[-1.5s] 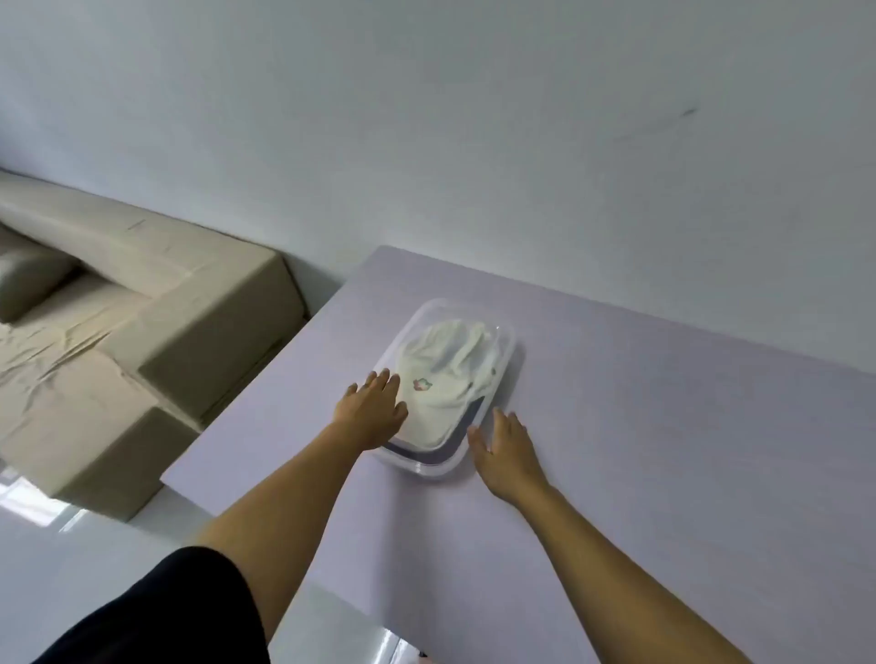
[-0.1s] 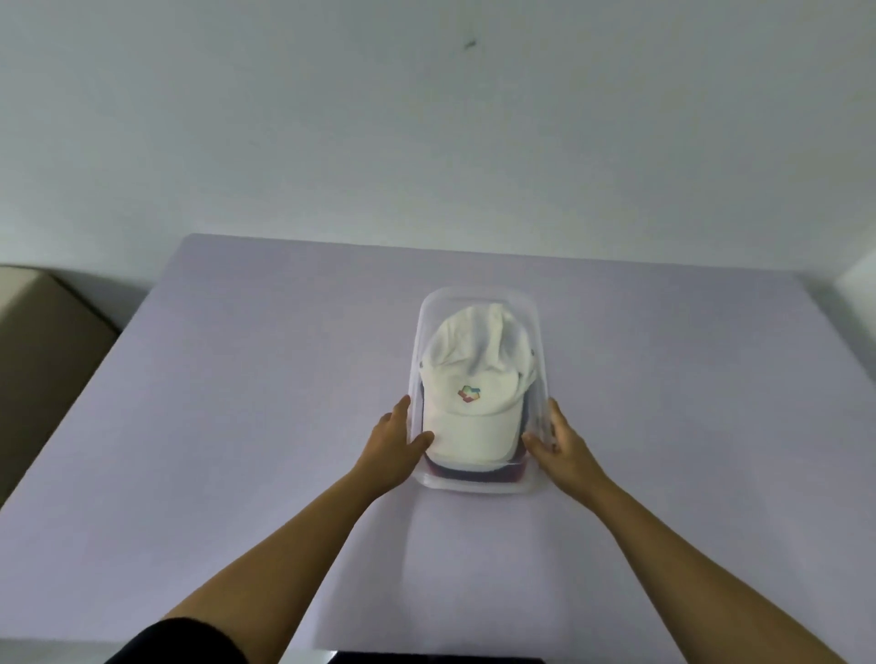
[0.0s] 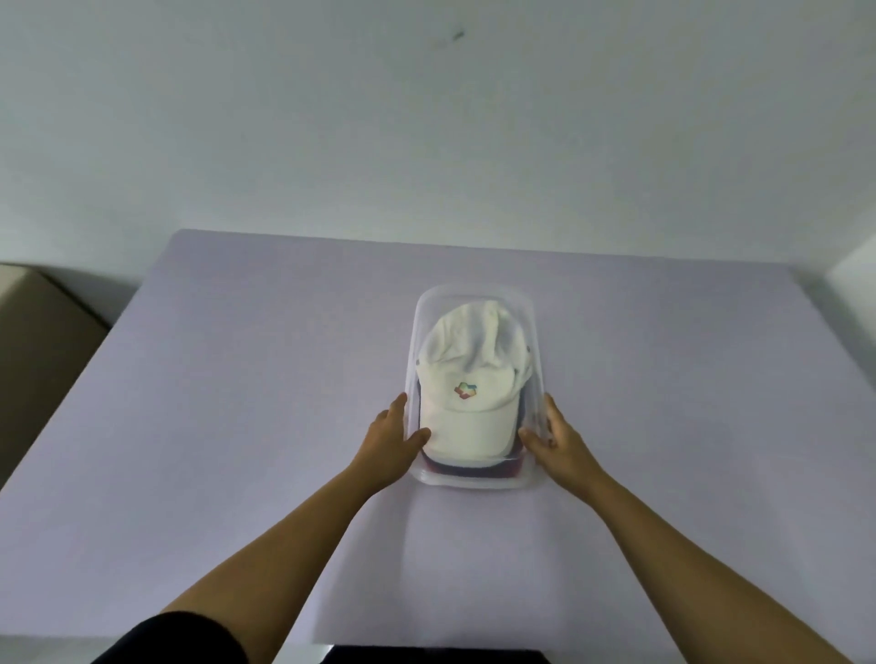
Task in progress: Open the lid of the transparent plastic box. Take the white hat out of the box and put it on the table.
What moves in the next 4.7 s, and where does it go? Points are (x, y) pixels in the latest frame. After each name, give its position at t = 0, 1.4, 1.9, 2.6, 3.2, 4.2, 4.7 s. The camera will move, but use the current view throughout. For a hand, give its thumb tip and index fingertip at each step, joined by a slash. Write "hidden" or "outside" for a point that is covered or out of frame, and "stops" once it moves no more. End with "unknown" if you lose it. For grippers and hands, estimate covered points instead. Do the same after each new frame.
transparent plastic lid: (474, 381) (481, 384) (483, 381) (415, 339) (353, 388) (357, 394) (357, 396)
left hand: (429, 427)/(403, 393) (437, 429)/(407, 459) (438, 427)/(411, 453) (347, 387)/(344, 379) (297, 426)/(294, 417) (311, 437)/(288, 428) (419, 418)/(408, 396)
right hand: (518, 427)/(544, 394) (521, 430)/(550, 398) (529, 425)/(552, 398) (536, 431)/(547, 399) (537, 451)/(552, 400) (528, 443)/(537, 397) (502, 469)/(499, 391)

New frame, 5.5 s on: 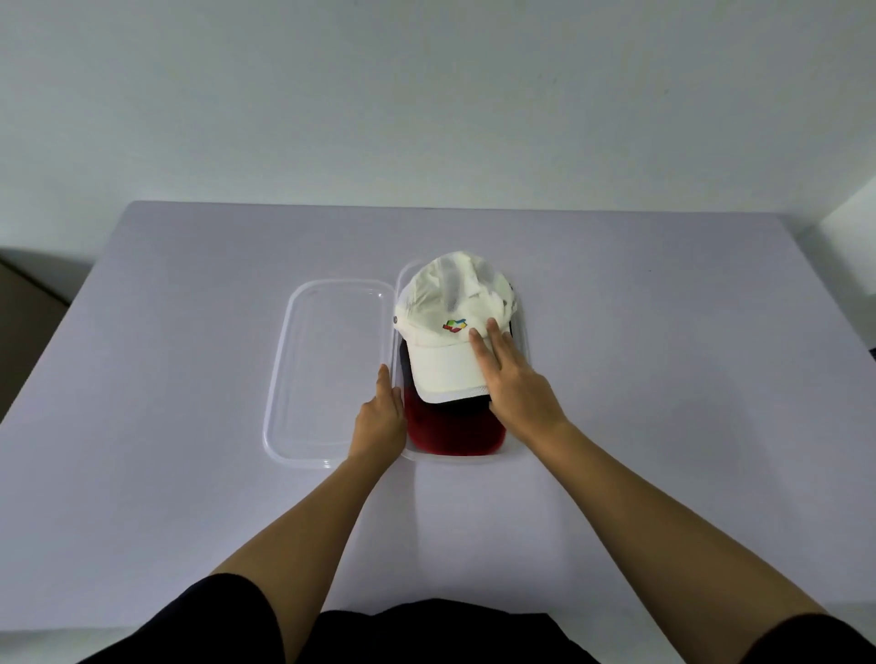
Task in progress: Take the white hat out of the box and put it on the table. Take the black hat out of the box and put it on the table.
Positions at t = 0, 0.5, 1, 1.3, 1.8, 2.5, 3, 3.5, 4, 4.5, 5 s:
white cap with colorful logo: (453, 323) (590, 250) (571, 301) (574, 300) (585, 294) stops
black cap with dark red brim: (454, 423) (454, 423) (454, 423) (454, 423) (454, 423) (467, 360) (462, 344) (568, 298) (599, 417) (603, 407) (603, 407)
red cap with black patch: hidden hidden hidden hidden hidden hidden (521, 391) (521, 391) (521, 391) (521, 391) (473, 367)
right hand: (507, 385)/(478, 333) (626, 327)/(612, 272) (618, 353)/(591, 307) (593, 355)/(587, 305) (460, 448)/(446, 392) (477, 439)/(440, 382) (478, 385)/(451, 345) (595, 376)/(598, 327) (620, 512)/(598, 435) (522, 415)/(508, 374) (480, 442)/(440, 378)

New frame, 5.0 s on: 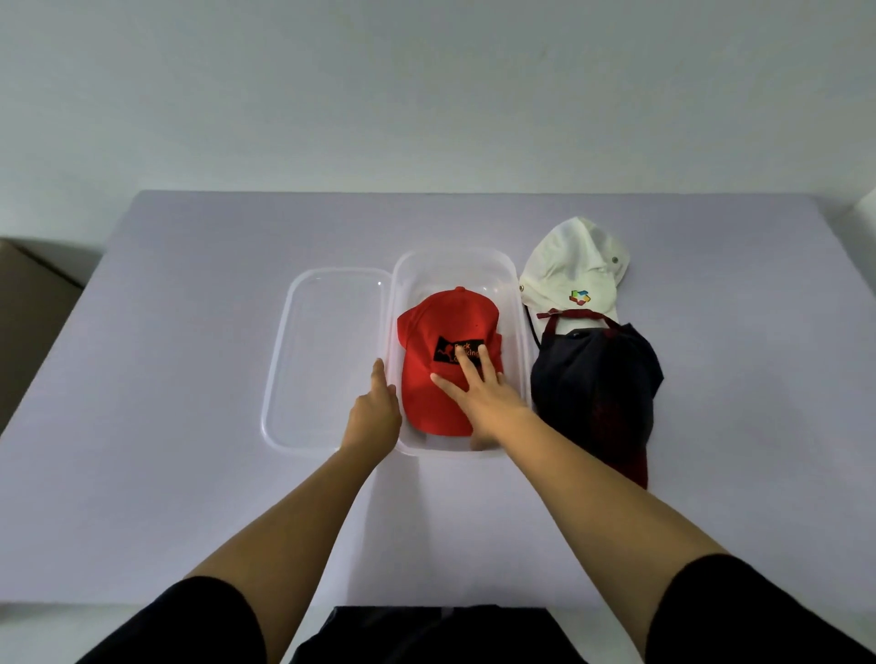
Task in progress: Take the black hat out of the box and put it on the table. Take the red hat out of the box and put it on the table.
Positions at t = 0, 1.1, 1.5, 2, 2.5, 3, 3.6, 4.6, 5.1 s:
red cap with black patch: (449, 360) (499, 284) (750, 290) (786, 320) (743, 321) (722, 322) stops
left hand: (389, 385)/(373, 357) (453, 262)/(466, 262) (670, 270)/(655, 269) (719, 332)/(697, 318) (701, 335)/(698, 321) (657, 373)/(655, 338) (604, 476)/(589, 418) (581, 480)/(583, 430) (587, 484)/(592, 420)
right hand: (475, 434)/(435, 368) (532, 352)/(527, 314) (714, 370)/(733, 328) (776, 407)/(768, 347) (753, 408)/(732, 344) (686, 435)/(689, 381) (646, 497)/(649, 429) (660, 484)/(665, 438) (636, 475)/(660, 428)

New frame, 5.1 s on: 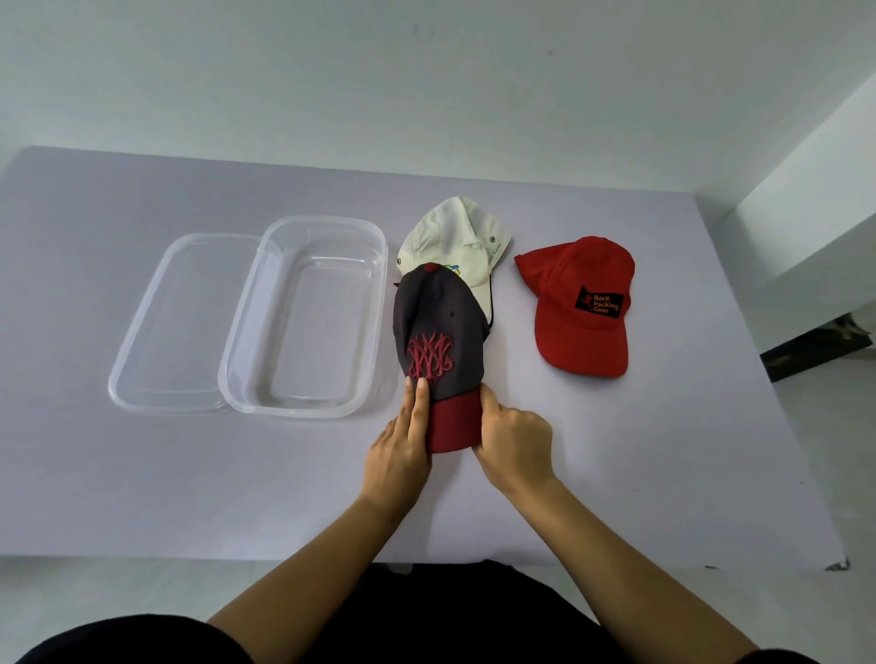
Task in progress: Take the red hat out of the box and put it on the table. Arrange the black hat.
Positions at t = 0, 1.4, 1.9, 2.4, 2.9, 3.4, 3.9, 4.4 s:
black cap with dark red brim: (441, 355) (460, 337) (465, 342) (454, 336) (452, 343) (465, 335) (470, 334) (461, 361)
left hand: (419, 445)/(417, 382) (450, 396)/(421, 339) (458, 400)/(431, 343) (441, 405)/(448, 342) (425, 415)/(445, 354) (447, 389)/(418, 333) (450, 397)/(427, 333) (437, 290)/(426, 267)
right hand: (460, 436)/(484, 393) (458, 404)/(494, 335) (472, 407)/(498, 342) (468, 401)/(486, 341) (481, 404)/(512, 339) (469, 399)/(515, 337) (481, 399)/(523, 338) (483, 411)/(510, 350)

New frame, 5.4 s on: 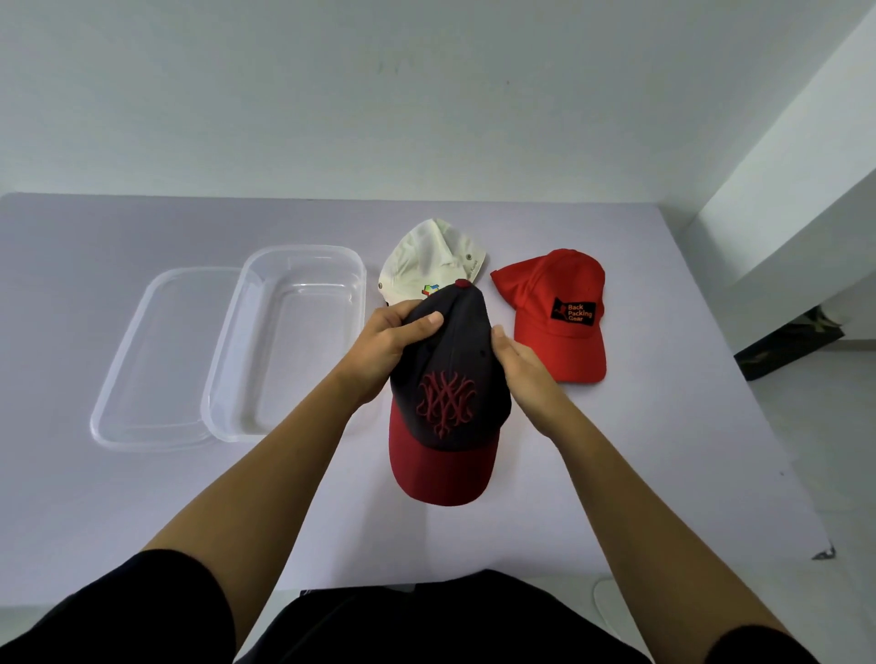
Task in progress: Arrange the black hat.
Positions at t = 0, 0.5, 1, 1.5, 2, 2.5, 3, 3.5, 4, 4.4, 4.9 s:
black cap with dark red brim: (446, 393) (443, 418) (447, 437) (448, 437) (442, 438) (442, 437) (446, 435) (436, 445) stops
left hand: (438, 319)/(450, 319) (427, 331)/(426, 361) (414, 364)/(408, 387) (405, 363)/(402, 387) (385, 380)/(403, 375) (390, 381)/(403, 373) (396, 373)/(407, 378) (397, 376)/(407, 382) (391, 387)/(406, 387) (403, 374)/(414, 381) (399, 376)/(409, 390)
right hand: (491, 329)/(469, 334) (491, 343)/(486, 374) (483, 376)/(479, 397) (488, 378)/(492, 399) (498, 404)/(490, 410) (499, 415)/(491, 407) (489, 413)/(486, 420) (483, 414)/(471, 415) (480, 410)/(478, 389) (483, 381)/(471, 389) (472, 380)/(462, 392)

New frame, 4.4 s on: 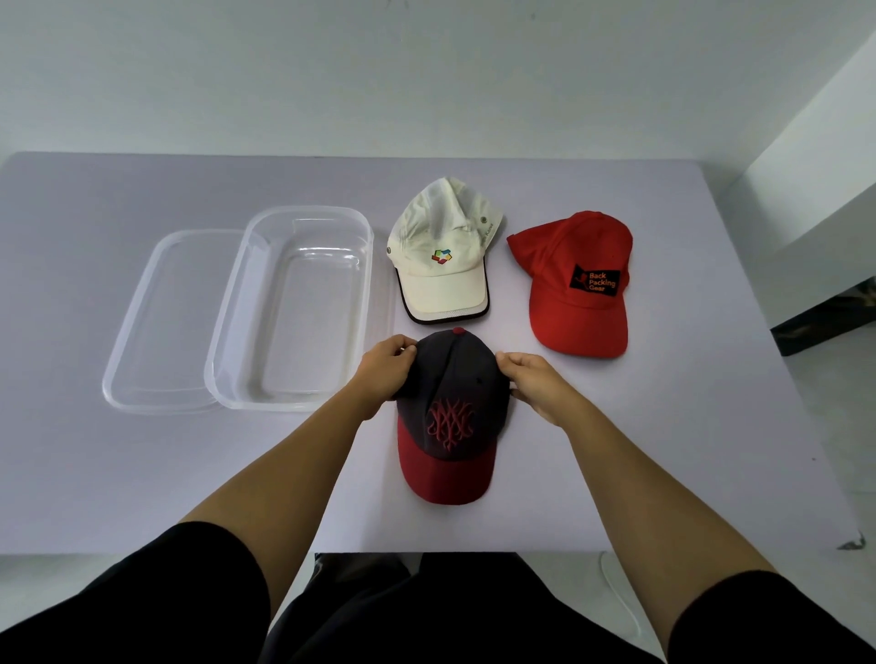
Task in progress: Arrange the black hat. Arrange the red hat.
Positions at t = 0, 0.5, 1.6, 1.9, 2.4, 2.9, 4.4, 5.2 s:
red cap with black patch: (579, 282) (579, 282) (579, 282) (582, 280) (576, 286) (592, 272) (597, 236) (600, 260)
left hand: (410, 344)/(422, 352) (405, 346)/(416, 361) (516, 312)/(517, 287) (557, 340)/(553, 304) (550, 333)/(549, 290) (553, 330)/(543, 278) (544, 294)/(538, 230) (554, 332)/(555, 254)
right hand: (494, 353)/(481, 361) (482, 352)/(471, 364) (599, 354)/(615, 305) (586, 368)/(625, 312) (592, 370)/(609, 325) (612, 347)/(634, 301) (624, 322)/(666, 261) (617, 343)/(658, 284)

